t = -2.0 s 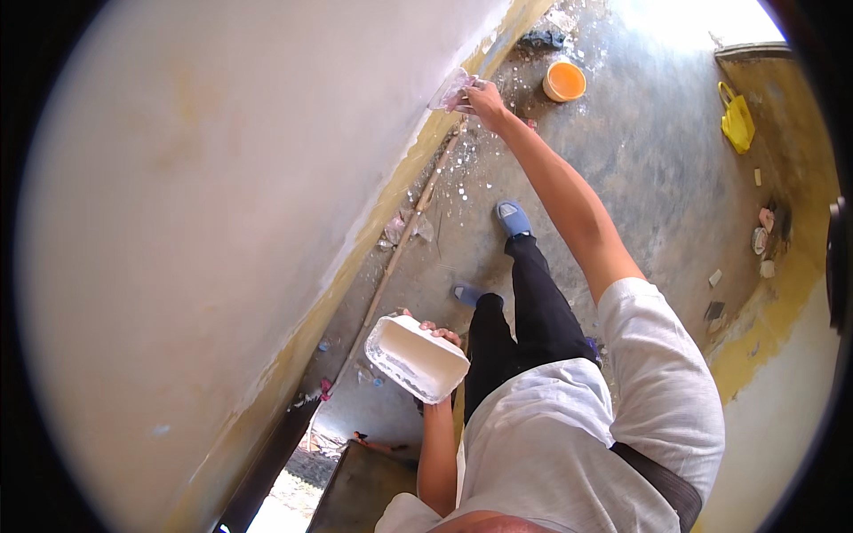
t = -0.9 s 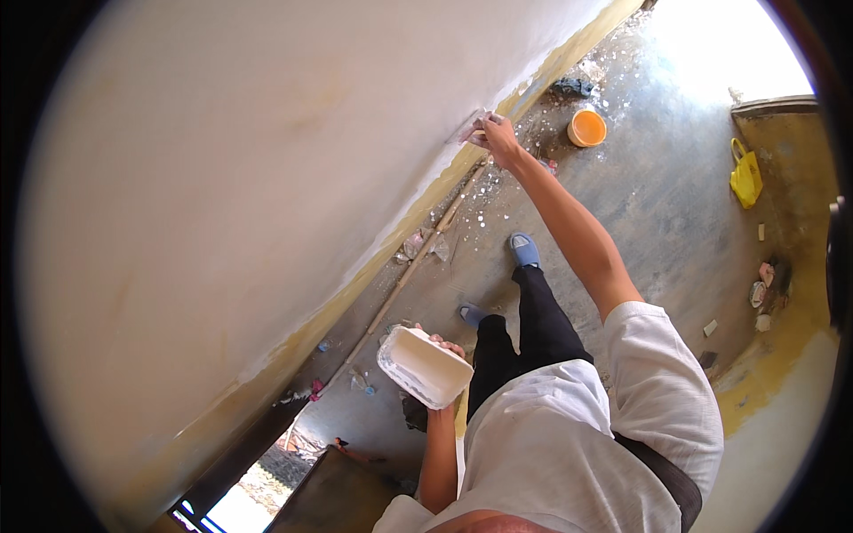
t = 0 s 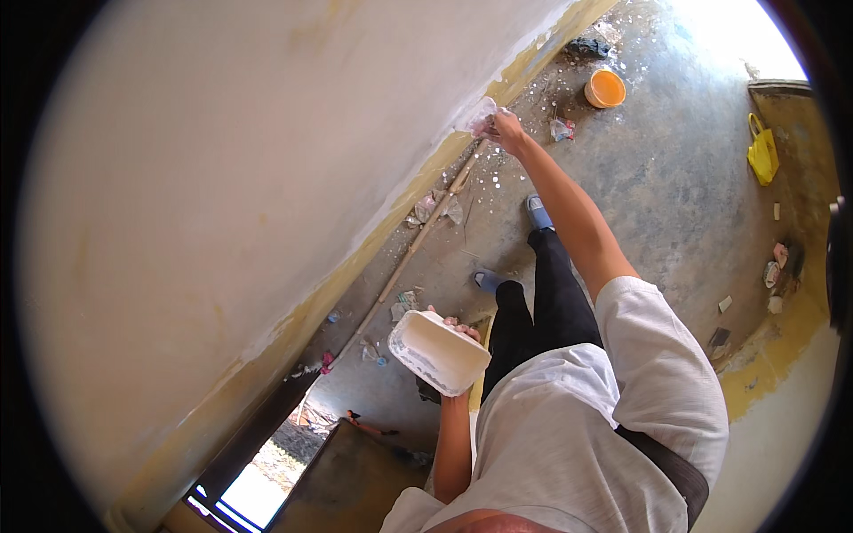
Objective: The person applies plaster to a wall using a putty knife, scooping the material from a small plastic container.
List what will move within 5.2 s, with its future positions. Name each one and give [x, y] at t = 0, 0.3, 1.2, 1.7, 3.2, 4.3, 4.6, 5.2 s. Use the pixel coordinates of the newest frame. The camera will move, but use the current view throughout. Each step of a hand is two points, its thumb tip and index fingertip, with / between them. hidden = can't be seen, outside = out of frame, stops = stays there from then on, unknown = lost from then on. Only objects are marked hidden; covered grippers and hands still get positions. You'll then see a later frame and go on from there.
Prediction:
white plastic plaster container: [439, 353] [433, 351] [427, 362] [425, 330] [464, 359] [446, 357] [453, 374] [417, 363]
wide putty knife: [478, 117] [460, 71] [455, 131] [425, 94] [476, 157] [448, 191] [431, 167] [262, 238]
left hand: [424, 337]/[430, 311] [418, 330]/[436, 316] [410, 348]/[414, 320] [407, 329]/[408, 294] [443, 363]/[439, 330] [426, 360]/[425, 323] [433, 375]/[434, 345] [401, 370]/[395, 333]
right hand: [488, 114]/[480, 114] [476, 55]/[465, 60] [459, 127]/[454, 128] [475, 99]/[454, 105] [481, 151]/[473, 151] [461, 180]/[452, 186] [440, 164]/[432, 168] [300, 236]/[295, 246]

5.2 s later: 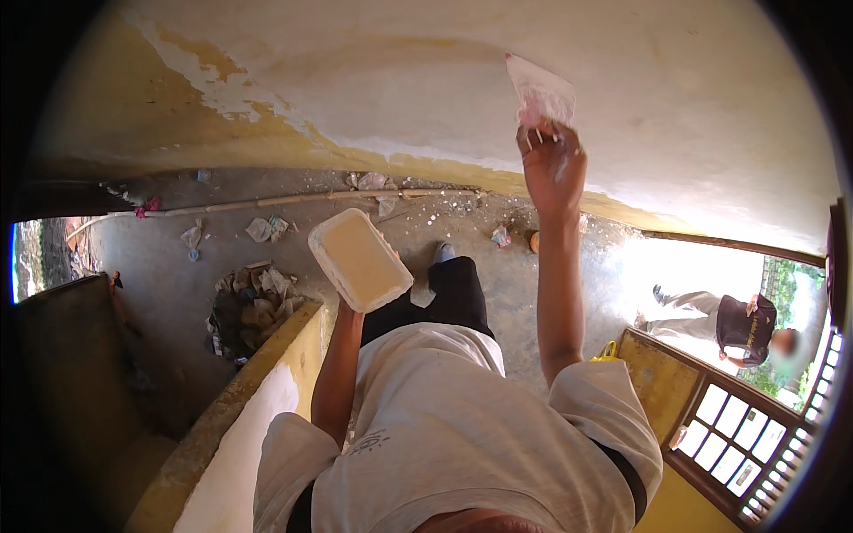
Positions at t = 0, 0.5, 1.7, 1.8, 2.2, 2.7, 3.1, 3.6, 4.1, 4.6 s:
white plastic plaster container: [360, 260] [343, 306] [330, 314] [327, 313] [326, 263] [321, 300] [312, 309] [314, 251] [306, 319] [309, 264]
wide putty knife: [541, 96] [437, 166] [419, 172] [419, 154] [454, 62] [410, 181] [397, 139] [460, 24] [382, 164] [367, 48]
left hand: [348, 252]/[363, 222] [323, 295]/[342, 269] [310, 306]/[325, 281] [311, 306]/[322, 282] [304, 257]/[321, 226] [301, 288]/[316, 262] [290, 302]/[302, 273] [289, 247]/[306, 215] [284, 314]/[294, 286] [281, 270]/[293, 239]
right hand: [558, 126]/[552, 123] [441, 168]/[437, 167] [424, 168]/[417, 167] [426, 157]/[421, 155] [484, 58]/[462, 54] [421, 179]/[414, 179] [405, 135]/[397, 135] [498, 65]/[471, 50] [386, 163]/[376, 162] [399, 44]/[369, 43]

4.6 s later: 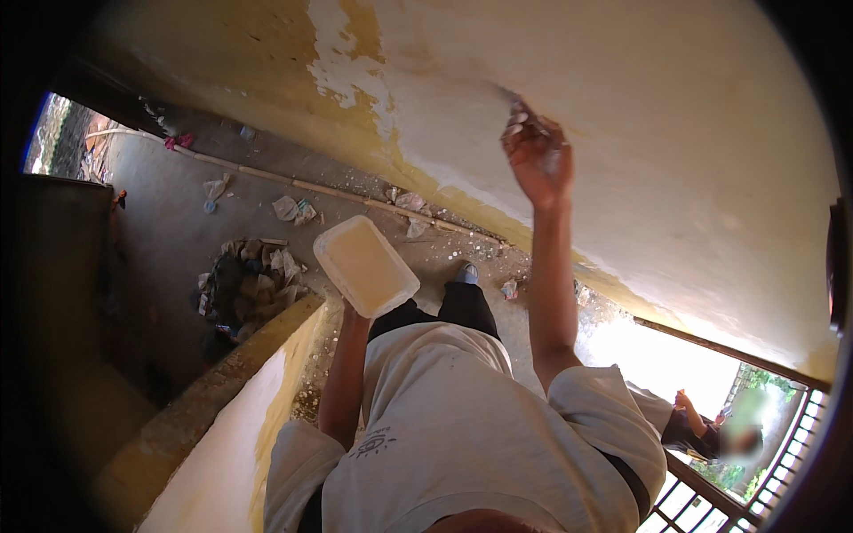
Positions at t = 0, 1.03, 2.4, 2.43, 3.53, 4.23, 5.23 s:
white plastic plaster container: [367, 266] [335, 301] [294, 256] [293, 252] [358, 203] [377, 196] [394, 196]
wide putty knife: [518, 105] [425, 171] [422, 148] [421, 141] [389, 190] [403, 190] [383, 189]
left hand: [339, 263]/[357, 237] [315, 292]/[329, 267] [275, 240]/[297, 222] [275, 236]/[298, 218] [323, 178]/[362, 168] [344, 169]/[386, 163] [352, 169]/[400, 171]
right hand: [547, 117]/[521, 101] [434, 172]/[423, 169] [431, 151]/[424, 150] [436, 145]/[428, 143] [408, 197]/[418, 202] [403, 186]/[408, 187] [398, 192]/[402, 181]

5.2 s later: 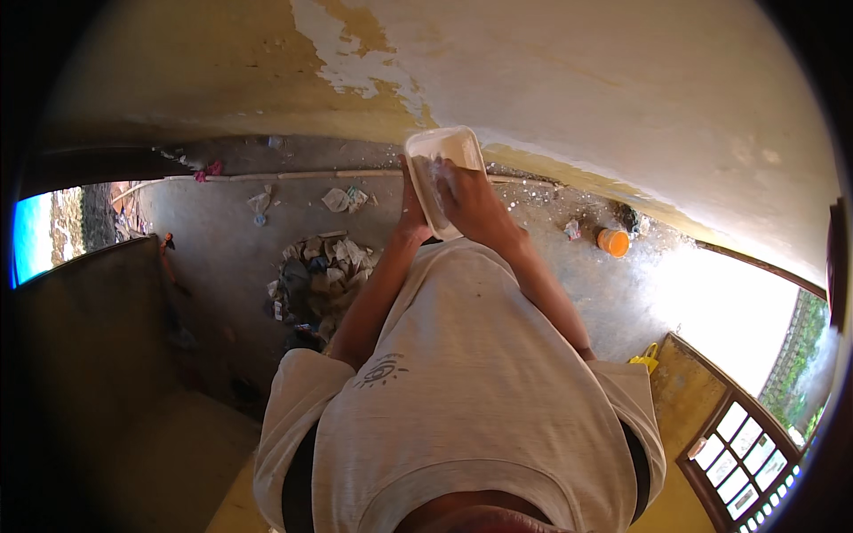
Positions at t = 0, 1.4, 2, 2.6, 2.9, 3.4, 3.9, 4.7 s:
white plastic plaster container: [444, 176] hidden hidden hidden [391, 204] [393, 188] [395, 173] [336, 206]
wide putty knife: [433, 177] [460, 159] [465, 129] [457, 101] [420, 199] [449, 190] [431, 165] [462, 101]
right hand: [448, 178]/[449, 164] [476, 162]/[464, 161] [471, 124]/[466, 122] [486, 120]/[472, 105] [434, 198]/[436, 188] [477, 189]/[465, 183] [474, 181]/[457, 176] [470, 107]/[461, 102]

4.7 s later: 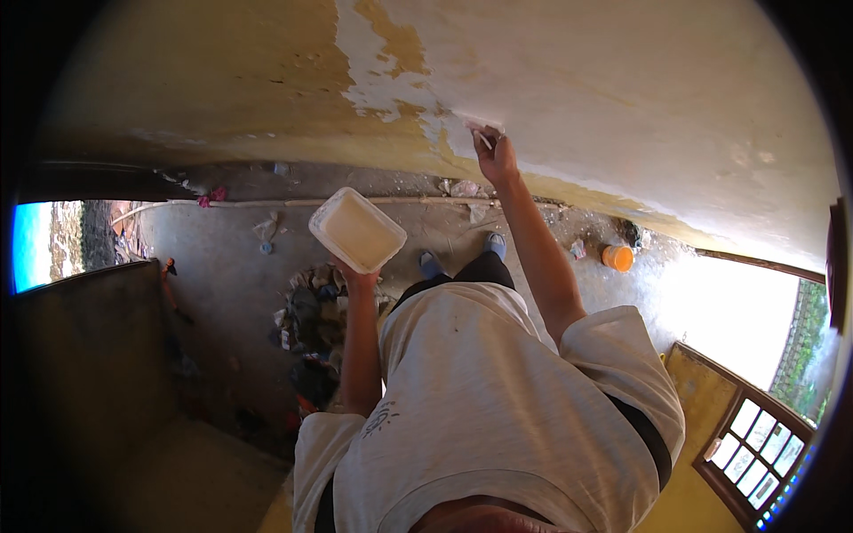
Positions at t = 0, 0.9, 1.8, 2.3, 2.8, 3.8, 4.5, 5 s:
wide putty knife: [480, 124] [470, 175] [488, 84] [470, 178] [483, 144] [498, 142] [555, 82] [472, 169]
right hand: [488, 130]/[479, 125] [480, 173]/[470, 172] [515, 102]/[505, 97] [482, 178]/[478, 175] [492, 147]/[492, 147] [503, 141]/[497, 138] [575, 113]/[566, 108] [475, 165]/[470, 162]

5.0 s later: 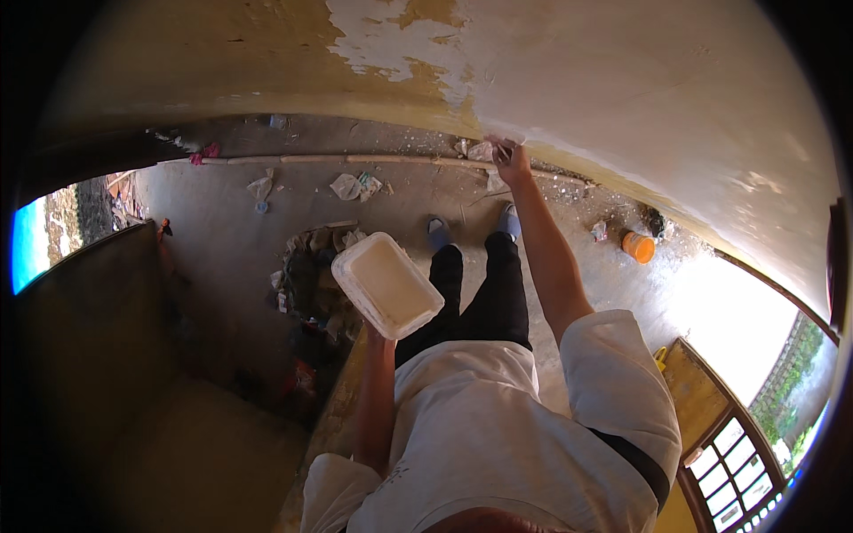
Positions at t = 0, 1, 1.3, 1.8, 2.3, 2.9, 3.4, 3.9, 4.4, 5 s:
white plastic plaster container: hidden hidden [400, 270] [398, 238] [388, 278] [400, 261] [402, 238] [401, 274] [395, 287] [412, 289]
wide putty knife: [503, 141] [513, 134] [520, 112] [630, 18] [505, 156] [522, 107] [628, 35] [534, 162] [547, 138] [541, 131]
right hand: [507, 138]/[501, 132] [521, 137]/[511, 130] [527, 117]/[513, 108] [661, 67]/[632, 45] [510, 154]/[503, 150] [532, 106]/[529, 106] [661, 82]/[641, 64] [543, 174]/[532, 165] [558, 153]/[556, 147] [549, 135]/[544, 128]

